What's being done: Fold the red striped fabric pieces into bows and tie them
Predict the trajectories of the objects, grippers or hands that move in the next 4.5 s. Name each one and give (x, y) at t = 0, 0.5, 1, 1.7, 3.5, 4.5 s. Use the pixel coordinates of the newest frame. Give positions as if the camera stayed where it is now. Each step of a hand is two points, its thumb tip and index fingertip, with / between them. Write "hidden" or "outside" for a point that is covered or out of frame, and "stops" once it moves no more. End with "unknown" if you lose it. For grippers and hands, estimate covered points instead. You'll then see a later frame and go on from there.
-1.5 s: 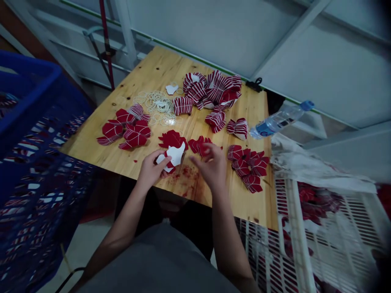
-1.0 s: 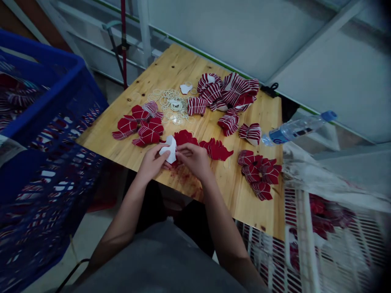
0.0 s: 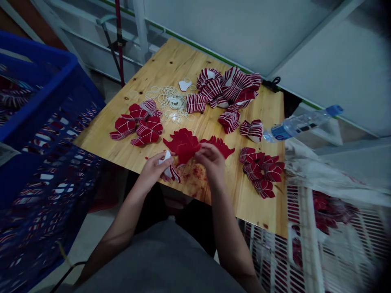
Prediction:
small bunch of red and white fabric pieces: (170, 166) (173, 155) (162, 158) (187, 155) hidden hidden
left hand: (174, 158)/(173, 158) (176, 157)/(173, 149) (163, 157)/(160, 148) (188, 168)/(187, 152) (164, 155)/(174, 136) (176, 150)/(173, 144)
right hand: (197, 153)/(200, 145) (174, 166)/(177, 156) (182, 152)/(178, 144) (188, 159)/(192, 160) (218, 141)/(221, 147) (180, 144)/(182, 135)

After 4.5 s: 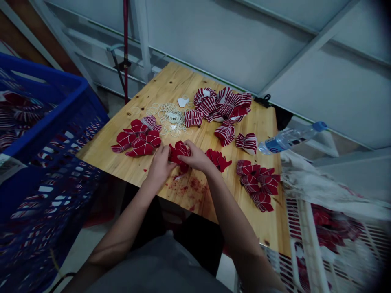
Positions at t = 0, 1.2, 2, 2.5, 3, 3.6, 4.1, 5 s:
stack of red fabric pieces: (180, 152) (207, 166) (203, 176) (201, 182) (203, 181) (200, 183) (198, 179) (193, 182)
left hand: (175, 162)/(172, 157) (192, 165)/(194, 164) (203, 181)/(207, 175) (203, 186)/(207, 180) (202, 191)/(202, 191) (200, 196)/(199, 194) (200, 190)/(199, 182) (198, 198)/(200, 188)
right hand: (178, 157)/(180, 148) (216, 170)/(212, 165) (208, 182)/(208, 165) (210, 188)/(199, 175) (210, 185)/(210, 163) (202, 174)/(199, 170) (192, 195)/(194, 174) (188, 199)/(192, 169)

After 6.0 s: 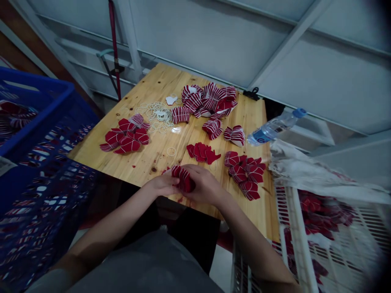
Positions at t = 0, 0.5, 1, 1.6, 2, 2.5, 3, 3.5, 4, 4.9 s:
stack of red fabric pieces: (183, 178) (182, 178) (177, 187) (166, 189) (172, 155) (153, 144) (146, 147) (160, 148) (172, 169) (169, 166)
pale rubber band: hidden hidden hidden hidden hidden hidden (171, 123) (176, 139) (193, 152) (191, 171)
left hand: (181, 183)/(186, 177) (189, 196)/(190, 185) (186, 208)/(187, 194) (166, 214)/(182, 193) (173, 165)/(172, 155) (152, 144)/(145, 147) (148, 147)/(144, 143) (155, 144)/(163, 145) (174, 171)/(175, 165) (167, 164)/(168, 161)
right hand: (182, 189)/(176, 174) (182, 190)/(175, 171) (179, 217)/(166, 177) (172, 197)/(160, 182) (175, 159)/(172, 152) (158, 144)/(158, 145) (171, 126)/(171, 128) (173, 141)/(175, 139) (193, 137)/(197, 148) (183, 181)/(180, 164)

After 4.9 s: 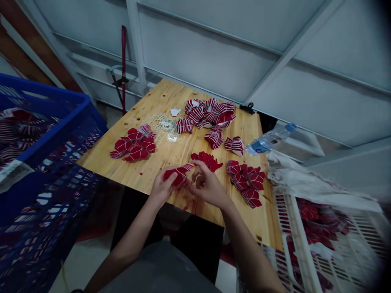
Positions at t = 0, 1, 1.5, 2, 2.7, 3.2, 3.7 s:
stack of red fabric pieces: (177, 174) (184, 177) (190, 189) (178, 193) (182, 181) (183, 176) (143, 160)
pale rubber band: (199, 179) hidden hidden (197, 191) (196, 188) hidden hidden
left hand: (177, 172)/(176, 169) (172, 175)/(177, 172) (184, 194)/(190, 186) (174, 201)/(180, 194) (183, 181)/(184, 181) (177, 182)/(183, 175) (141, 168)/(138, 165)
right hand: (191, 188)/(188, 172) (174, 188)/(177, 178) (187, 200)/(189, 186) (220, 183)/(222, 191) (192, 194)/(194, 176) (180, 179)/(186, 172) (175, 172)/(176, 175)

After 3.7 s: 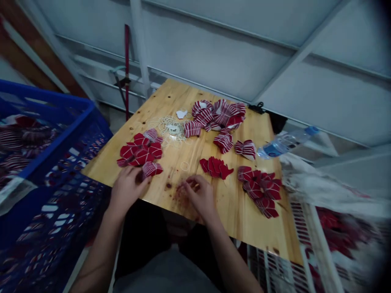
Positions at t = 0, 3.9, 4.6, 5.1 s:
stack of red fabric pieces: (216, 168) (203, 186) (203, 188) (206, 192)
right hand: (185, 182)/(186, 185) (204, 196)/(201, 169) (204, 207)/(197, 181) (206, 204)/(203, 179)

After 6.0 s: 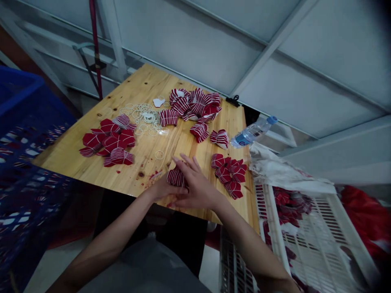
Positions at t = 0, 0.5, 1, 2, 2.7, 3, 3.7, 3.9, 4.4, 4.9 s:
stack of red fabric pieces: (178, 177) (177, 173) (166, 174) (144, 163) (132, 154) (156, 167) (167, 185) (175, 193) (177, 205) (170, 194)
pale rubber band: hidden hidden hidden hidden (150, 152) (179, 167) (196, 180) (183, 186) (179, 194) (181, 186)
left hand: (188, 192)/(188, 174) (184, 191)/(182, 175) (171, 193)/(175, 172) (154, 175)/(151, 166) (145, 164)/(149, 159) (166, 184)/(172, 176) (171, 214)/(179, 205) (171, 226)/(180, 216) (169, 235)/(171, 221) (164, 218)/(164, 211)
right hand: (174, 202)/(176, 158) (177, 162)/(171, 158) (163, 164)/(157, 161) (139, 139)/(135, 152) (154, 148)/(155, 152) (181, 163)/(189, 164) (190, 198)/(178, 163) (172, 204)/(164, 169) (175, 193)/(184, 190) (185, 173)/(186, 176)

